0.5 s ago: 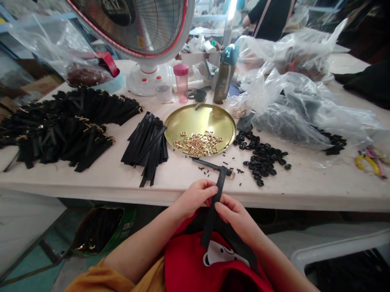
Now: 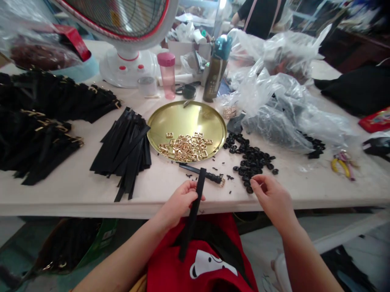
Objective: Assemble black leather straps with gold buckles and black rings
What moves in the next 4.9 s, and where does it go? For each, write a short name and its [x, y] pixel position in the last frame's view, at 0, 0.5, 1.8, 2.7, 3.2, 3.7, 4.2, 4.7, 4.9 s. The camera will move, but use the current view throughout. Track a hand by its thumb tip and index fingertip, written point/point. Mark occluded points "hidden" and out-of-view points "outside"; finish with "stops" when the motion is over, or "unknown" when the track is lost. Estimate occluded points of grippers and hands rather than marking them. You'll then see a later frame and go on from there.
black leather strap: [194, 211] [205, 196] [208, 211] [215, 222] [214, 214] [206, 196] [200, 194] [198, 187] [198, 187]
black ring: hidden [238, 167] [214, 206] [219, 221] [216, 212] [207, 195] [200, 194] [197, 189] [197, 189]
left hand: [199, 196]/[202, 190] [203, 201]/[201, 205] [208, 215]/[205, 228] [215, 226]/[215, 234] [214, 219]/[214, 227] [201, 207]/[200, 186] [198, 202]/[199, 180] [195, 196]/[196, 177] [194, 198]/[196, 180]
right hand: [253, 182]/[254, 181] [240, 170]/[241, 170] [220, 209]/[220, 210] [219, 228]/[221, 221] [219, 216]/[216, 215] [209, 199]/[207, 196] [204, 193]/[197, 196] [200, 187]/[202, 195] [199, 190]/[199, 192]

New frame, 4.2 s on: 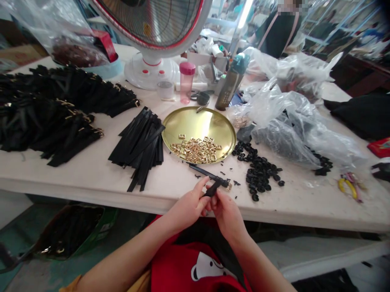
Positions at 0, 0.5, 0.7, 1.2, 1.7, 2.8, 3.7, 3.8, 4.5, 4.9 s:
black leather strap: [211, 191] [210, 185] [210, 185] [216, 197] [222, 194] [209, 231] [218, 205] [214, 200] [198, 173] [204, 183]
black ring: [211, 191] [208, 187] [209, 187] [216, 197] [217, 198] [223, 207] hidden hidden hidden hidden
gold buckle: hidden hidden hidden hidden hidden hidden hidden hidden [216, 148] [214, 180]
left hand: [209, 199]/[211, 179] [206, 193]/[207, 176] [205, 195]/[208, 179] [212, 203]/[212, 181] [214, 203]/[214, 182] [220, 211]/[231, 204] [215, 202]/[221, 196] [211, 196]/[218, 196] [195, 178]/[193, 183] [213, 189]/[208, 188]
right hand: [216, 191]/[208, 193] [213, 185]/[213, 193] [212, 188]/[210, 190] [219, 198]/[211, 191] [221, 197]/[215, 191] [225, 212]/[226, 208] [221, 211]/[218, 206] [216, 209]/[211, 204] [217, 146]/[218, 147] [217, 181]/[215, 175]

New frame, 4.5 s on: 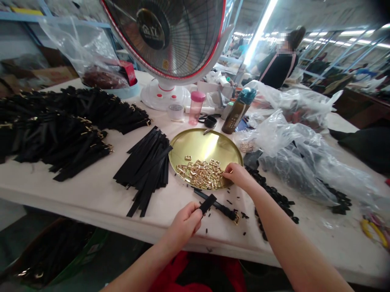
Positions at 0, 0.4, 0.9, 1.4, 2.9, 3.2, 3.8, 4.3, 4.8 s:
black leather strap: [206, 206] [213, 221] [221, 238] [227, 251] [234, 269] [232, 268] [234, 270] stops
gold buckle: [223, 174] [224, 219] [233, 250] [230, 251] [229, 274] [226, 276] [225, 273] [228, 278] [227, 276]
left hand: [203, 212]/[200, 217] [224, 230]/[217, 226] [230, 251]/[223, 250] [225, 262]/[226, 262] [228, 284]/[225, 291] [225, 286]/[226, 291] [231, 285]/[227, 291] [223, 275]/[226, 289] [231, 288]/outside
right hand: [225, 173]/[226, 173] [228, 221]/[225, 211] [237, 258]/[233, 240] [237, 255]/[229, 241] [236, 274]/[229, 271] [234, 272]/[229, 275] [234, 279]/[231, 277] [238, 278]/[233, 282] [234, 283]/[229, 279]

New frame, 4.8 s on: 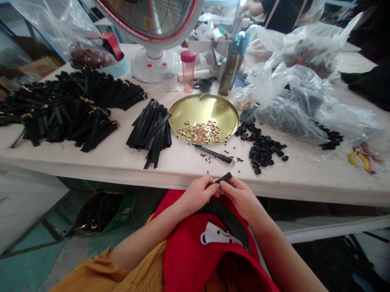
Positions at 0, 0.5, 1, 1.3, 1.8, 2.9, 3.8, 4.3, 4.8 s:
black leather strap: [222, 179] [223, 178] [222, 178] [223, 178] [222, 179] [221, 174] [225, 176] [224, 176] [224, 171]
left hand: [219, 185]/[217, 191] [220, 183]/[217, 189] [216, 182]/[218, 183] [217, 184]/[216, 188] [218, 185]/[216, 187] [217, 180]/[215, 180] [222, 186]/[216, 187] [221, 179]/[223, 180] [227, 173]/[224, 180]
right hand: [221, 183]/[219, 184] [221, 180]/[222, 181] [221, 180]/[219, 180] [222, 181]/[220, 183] [222, 180]/[220, 183] [220, 176]/[219, 178] [221, 179]/[220, 183] [239, 178]/[235, 177] [257, 169]/[257, 168]

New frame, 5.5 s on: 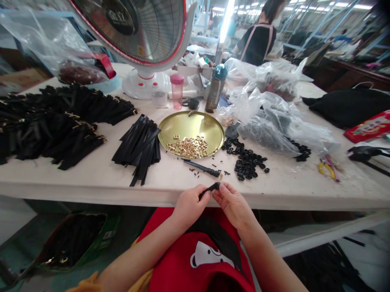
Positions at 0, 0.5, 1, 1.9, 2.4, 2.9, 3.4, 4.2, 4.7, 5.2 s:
black leather strap: [207, 191] [205, 196] [205, 193] [205, 201] [205, 212] [203, 205] [199, 210] [205, 229] [204, 223] [203, 222]
gold buckle: hidden hidden hidden hidden [211, 210] [214, 197] [216, 204] [220, 225] [217, 220] [219, 220]
black ring: [217, 186] [212, 190] [212, 189] [208, 201] [210, 215] [206, 204] [202, 209] [204, 217] [205, 222] [205, 223]
left hand: [209, 193]/[210, 198] [207, 198]/[208, 205] [207, 195]/[208, 202] [204, 202]/[200, 199] [207, 212]/[205, 210] [204, 211]/[203, 207] [201, 216]/[201, 210] [204, 230]/[207, 227] [202, 221]/[203, 227] [206, 226]/[201, 233]
right hand: [221, 185]/[220, 186] [213, 191]/[215, 190] [215, 187]/[215, 187] [211, 198]/[206, 196] [211, 215]/[211, 216] [209, 198]/[213, 198] [204, 205]/[205, 205] [208, 226]/[209, 227] [208, 220]/[210, 222] [208, 217]/[210, 220]

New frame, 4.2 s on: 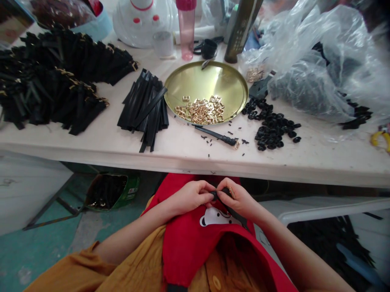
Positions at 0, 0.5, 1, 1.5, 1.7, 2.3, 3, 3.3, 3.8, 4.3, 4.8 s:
black leather strap: [215, 195] [214, 190] [213, 189] [213, 197] [213, 194] [214, 189] [212, 198] [213, 197] [212, 186] [217, 181] [220, 169]
gold buckle: [232, 192] [229, 187] [231, 188] [227, 193] [224, 190] [227, 185] [223, 196] [227, 195] [224, 187] [232, 180] [236, 168]
left hand: [214, 196]/[216, 193] [213, 188]/[213, 193] [216, 193]/[210, 198] [212, 193]/[205, 204] [211, 192]/[206, 203] [215, 193]/[208, 198] [216, 206]/[212, 209] [217, 202]/[211, 209] [214, 195]/[211, 198] [216, 186]/[212, 192] [222, 173]/[214, 178]
right hand: [218, 193]/[219, 194] [219, 187]/[220, 189] [219, 185]/[220, 187] [216, 191]/[219, 195] [217, 190]/[217, 192] [218, 183]/[217, 184] [217, 195]/[213, 190] [217, 194]/[213, 191] [217, 186]/[212, 181] [224, 177]/[218, 173] [228, 165]/[222, 163]

